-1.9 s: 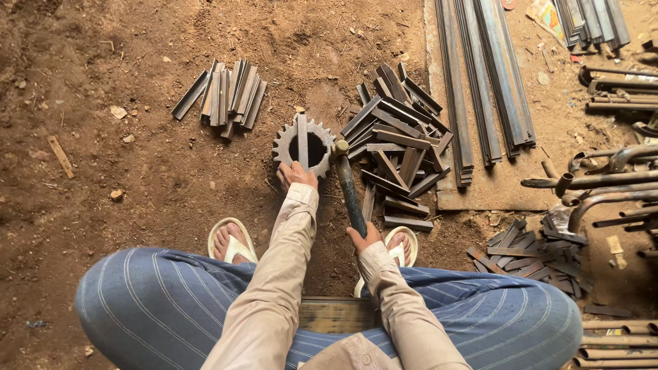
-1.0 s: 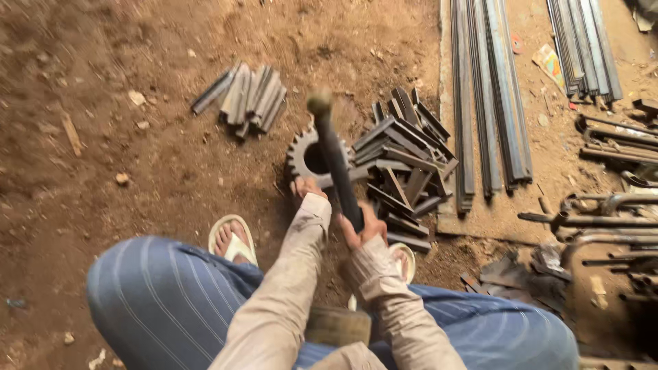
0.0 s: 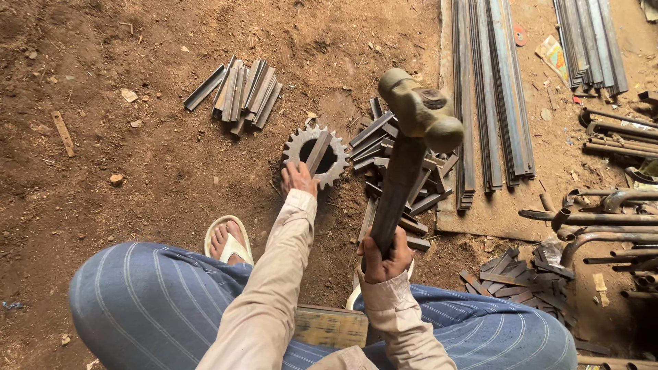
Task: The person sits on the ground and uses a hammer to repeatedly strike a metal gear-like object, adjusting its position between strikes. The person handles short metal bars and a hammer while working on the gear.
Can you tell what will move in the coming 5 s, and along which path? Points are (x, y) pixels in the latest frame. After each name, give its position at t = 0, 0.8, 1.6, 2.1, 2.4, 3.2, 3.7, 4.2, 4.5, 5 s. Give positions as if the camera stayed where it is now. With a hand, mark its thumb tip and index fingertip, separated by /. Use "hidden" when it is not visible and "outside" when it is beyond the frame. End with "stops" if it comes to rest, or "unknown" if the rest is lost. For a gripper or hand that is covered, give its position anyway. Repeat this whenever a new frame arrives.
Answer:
ball-peen hammer: (407, 159) (388, 166) (338, 148) (352, 185) (351, 185) (351, 188) (408, 182) (377, 174) (350, 179) (359, 185)
short steel angle bar: (318, 153) (315, 149) (307, 154) (305, 167) (315, 152) (309, 151) (312, 146) (306, 149) (310, 143) (328, 146)
left hand: (317, 182)/(303, 172) (304, 169)/(301, 175) (305, 171)/(294, 176) (297, 184)/(303, 189) (312, 162)/(316, 165) (313, 177)/(308, 168) (314, 183)/(309, 171) (309, 180)/(305, 167) (308, 169)/(307, 165) (330, 154)/(331, 154)
right hand: (367, 235)/(373, 231) (357, 240)/(363, 234) (339, 206)/(346, 204) (352, 231)/(357, 238) (349, 228)/(353, 236) (343, 231)/(351, 237) (360, 237)/(355, 235) (360, 232)/(360, 236) (345, 231)/(351, 237) (351, 227)/(350, 239)

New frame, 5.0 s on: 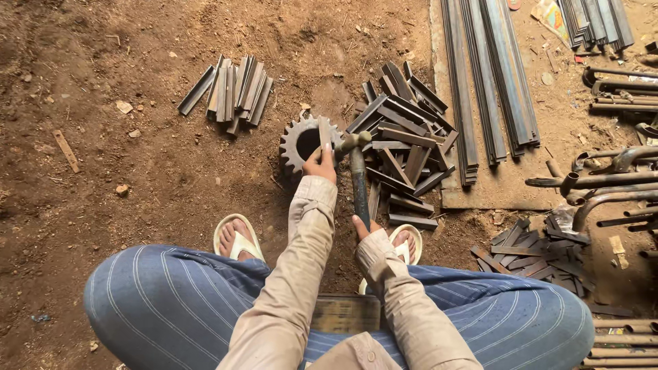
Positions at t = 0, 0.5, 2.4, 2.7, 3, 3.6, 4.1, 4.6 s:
ball-peen hammer: (359, 175) (360, 176) (346, 205) (356, 197) (371, 205) (368, 194) (345, 173) (351, 179)
short steel angle bar: (325, 138) (322, 137) (307, 141) (310, 140) (314, 133) (310, 141) (311, 138) (305, 143)
left hand: (327, 146)/(329, 146) (329, 139)/(323, 143) (289, 162)/(287, 160) (309, 154)/(313, 155) (313, 130)/(322, 135) (316, 165)/(311, 160) (317, 174)/(310, 163) (307, 161)/(306, 161)
right hand: (355, 218)/(355, 229) (356, 218)/(355, 229) (354, 250)/(354, 245) (385, 231)/(372, 234) (382, 223)/(362, 238) (365, 230)/(360, 232) (341, 221)/(357, 212) (348, 225)/(364, 212)

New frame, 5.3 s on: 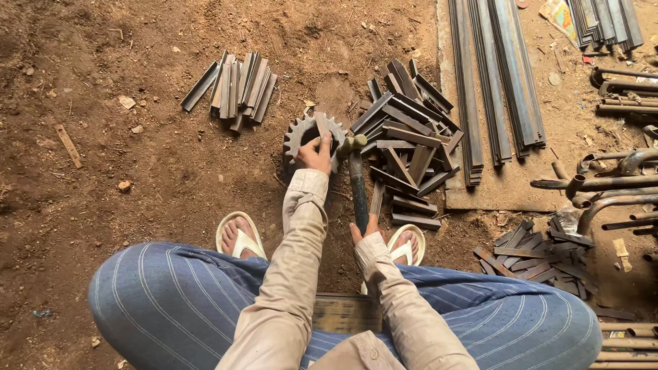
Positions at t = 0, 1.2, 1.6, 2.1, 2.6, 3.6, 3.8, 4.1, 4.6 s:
ball-peen hammer: (357, 179) (357, 169) (350, 184) (352, 184) (350, 183) (356, 182) (355, 192) (358, 192) (413, 200)
short steel angle bar: (323, 131) (319, 138) (319, 130) (327, 112) (411, 180) stops
short steel angle bar: hidden hidden hidden hidden hidden (215, 84) (233, 87) (293, 179) (305, 189)
left hand: (329, 134)/(322, 139) (321, 171)/(317, 160) (320, 139)/(318, 142) (336, 133)/(336, 133) (270, 121)/(264, 125) (223, 99)/(216, 101) (250, 111)/(245, 111) (299, 195)/(286, 196) (307, 209)/(286, 209)
right hand: (352, 225)/(366, 220) (355, 226)/(367, 218) (350, 229)/(366, 224) (348, 232)/(363, 227) (375, 237)/(371, 207) (371, 228)/(385, 198) (361, 241)/(376, 214) (338, 213)/(345, 210) (361, 218)/(375, 203)

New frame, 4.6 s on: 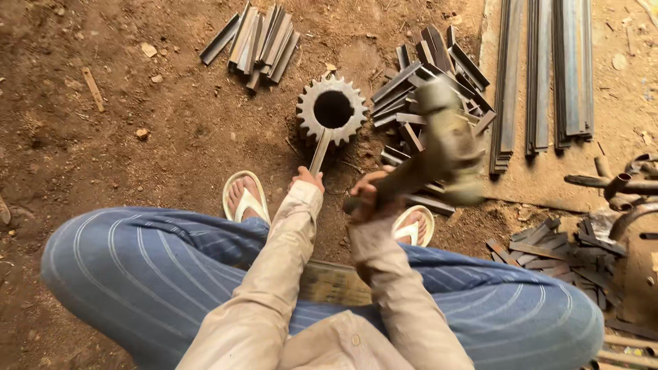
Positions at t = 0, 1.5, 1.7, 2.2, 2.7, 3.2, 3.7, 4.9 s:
ball-peen hammer: (416, 170) (359, 129) (344, 149) (370, 152) (365, 143) (350, 150) (434, 88) (348, 144)
short steel angle bar: (321, 152) (316, 147) (320, 150) (344, 73) (311, 133) (320, 150) (321, 147) (320, 139)
left hand: (320, 172)/(301, 170) (319, 169)/(306, 176) (322, 168)/(309, 173) (336, 110)/(336, 98) (318, 149)/(305, 144) (321, 163)/(307, 156) (324, 166)/(307, 157) (324, 160)/(311, 156)
right hand: (363, 180)/(380, 169) (350, 184)/(352, 183) (348, 196)/(358, 196) (363, 195)/(368, 201) (357, 193)/(364, 198) (340, 195)/(350, 194) (368, 179)/(386, 165) (351, 198)/(363, 196)

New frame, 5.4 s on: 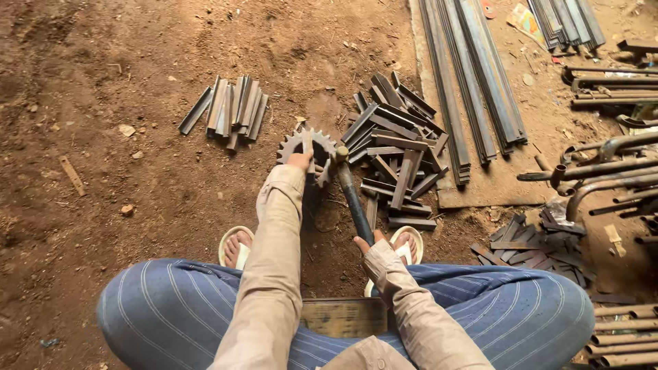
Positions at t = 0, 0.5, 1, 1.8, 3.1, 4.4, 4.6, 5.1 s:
ball-peen hammer: (350, 191) (348, 188) (346, 188) (350, 170) (348, 189) (352, 201) (351, 188) (357, 196)
short steel angle bar: (307, 147) (306, 147) (307, 150) (308, 164) (297, 150) (356, 115) (397, 153) (397, 153)
left hand: (312, 147)/(318, 158) (306, 149)/(311, 151) (311, 170)/(304, 162) (313, 191)/(307, 179) (306, 161)/(306, 164) (350, 149)/(342, 143) (330, 144)/(319, 142) (223, 133)/(193, 129)
right hand: (360, 244)/(366, 239) (350, 234)/(357, 236) (347, 226)/(351, 232) (347, 216)/(355, 219) (344, 231)/(352, 230) (344, 233)/(354, 232) (346, 234)/(362, 223) (362, 240)/(373, 215)

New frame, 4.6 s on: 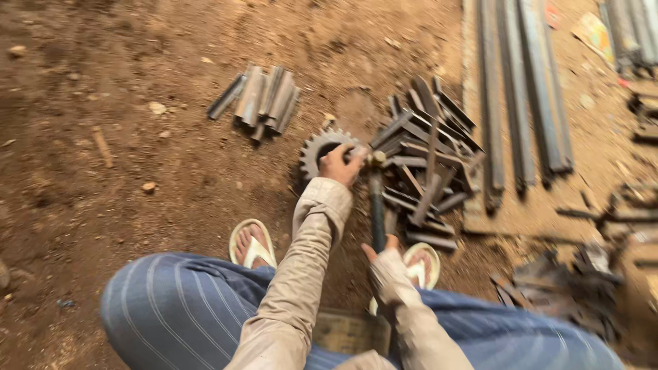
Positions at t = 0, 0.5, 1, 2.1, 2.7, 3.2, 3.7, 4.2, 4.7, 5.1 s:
ball-peen hammer: (376, 198) (381, 206) (379, 213) (362, 216) (392, 214) (480, 226) (377, 202) (431, 223) (587, 220) (359, 214)
short steel angle bar: hidden (242, 105) (249, 106) (324, 204) (325, 190) (334, 201) stops
left hand: (362, 152)/(350, 147) (253, 122)/(225, 115) (261, 117)/(249, 121) (330, 227)/(313, 224) (329, 217)/(313, 213) (334, 220)/(319, 219) (338, 223)/(321, 221) (339, 224)/(324, 227) stops
right hand: (365, 245)/(383, 236) (381, 253)/(396, 228) (384, 240)/(400, 216) (371, 268)/(379, 248) (380, 253)/(382, 258) (437, 275)/(425, 254) (376, 251)/(376, 256) (389, 259)/(390, 254) (446, 314)/(473, 313) (365, 254)/(373, 259)

